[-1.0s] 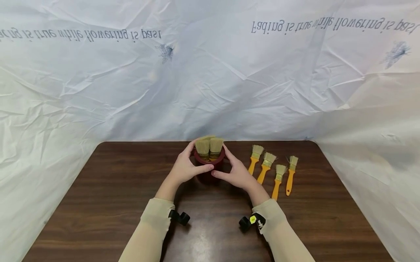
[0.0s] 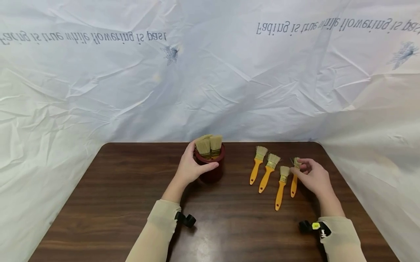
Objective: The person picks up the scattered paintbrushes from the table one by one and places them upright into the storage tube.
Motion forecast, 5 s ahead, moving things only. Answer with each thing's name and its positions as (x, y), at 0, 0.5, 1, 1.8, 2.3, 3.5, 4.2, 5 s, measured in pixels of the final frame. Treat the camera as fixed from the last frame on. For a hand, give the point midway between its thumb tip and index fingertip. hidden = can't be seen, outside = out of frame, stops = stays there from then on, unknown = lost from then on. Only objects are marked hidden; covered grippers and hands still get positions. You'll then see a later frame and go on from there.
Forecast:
yellow-handled paintbrush: (295, 176) (299, 178) (305, 176) (254, 132) (228, 126) hidden hidden hidden
right hand: (297, 165) (302, 172) (305, 170) (253, 128) (226, 124) (231, 142) (274, 166) (286, 179)

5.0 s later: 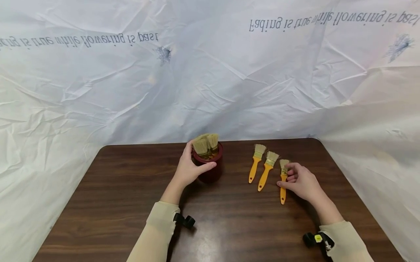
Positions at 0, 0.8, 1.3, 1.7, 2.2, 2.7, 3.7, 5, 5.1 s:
yellow-handled paintbrush: (283, 180) (289, 181) (282, 172) (264, 151) (219, 131) (203, 159) hidden hidden hidden
yellow-handled paintbrush: (267, 170) (267, 170) (267, 170) (267, 170) (267, 170) (267, 170) (267, 170) (276, 172) (278, 172)
right hand: (285, 177) (290, 177) (283, 166) (266, 146) (222, 132) (205, 148) (236, 149) (277, 167) (280, 168)

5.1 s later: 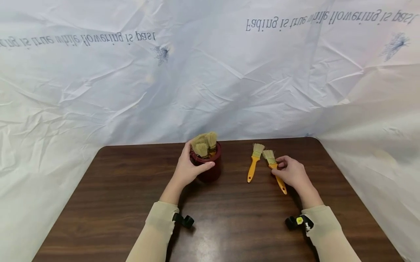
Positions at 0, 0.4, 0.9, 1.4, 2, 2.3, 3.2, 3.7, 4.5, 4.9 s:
yellow-handled paintbrush: (275, 171) (277, 171) (277, 164) (265, 152) (227, 130) (218, 130) (208, 157) hidden hidden hidden
yellow-handled paintbrush: (254, 162) (254, 162) (254, 162) (254, 162) (254, 162) (254, 162) (254, 162) (254, 162) (254, 161) (264, 162)
right hand: (277, 168) (279, 168) (278, 160) (266, 149) (229, 129) (220, 128) (213, 143) (231, 141) (257, 159) (265, 160)

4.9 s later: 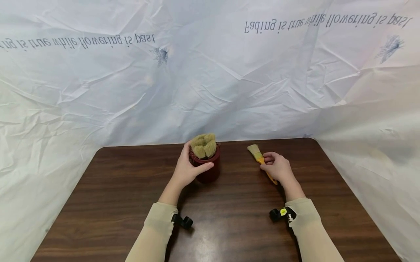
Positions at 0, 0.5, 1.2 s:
yellow-handled paintbrush: (262, 163) (262, 161) (253, 145)
right hand: (264, 161) (264, 160) (254, 142)

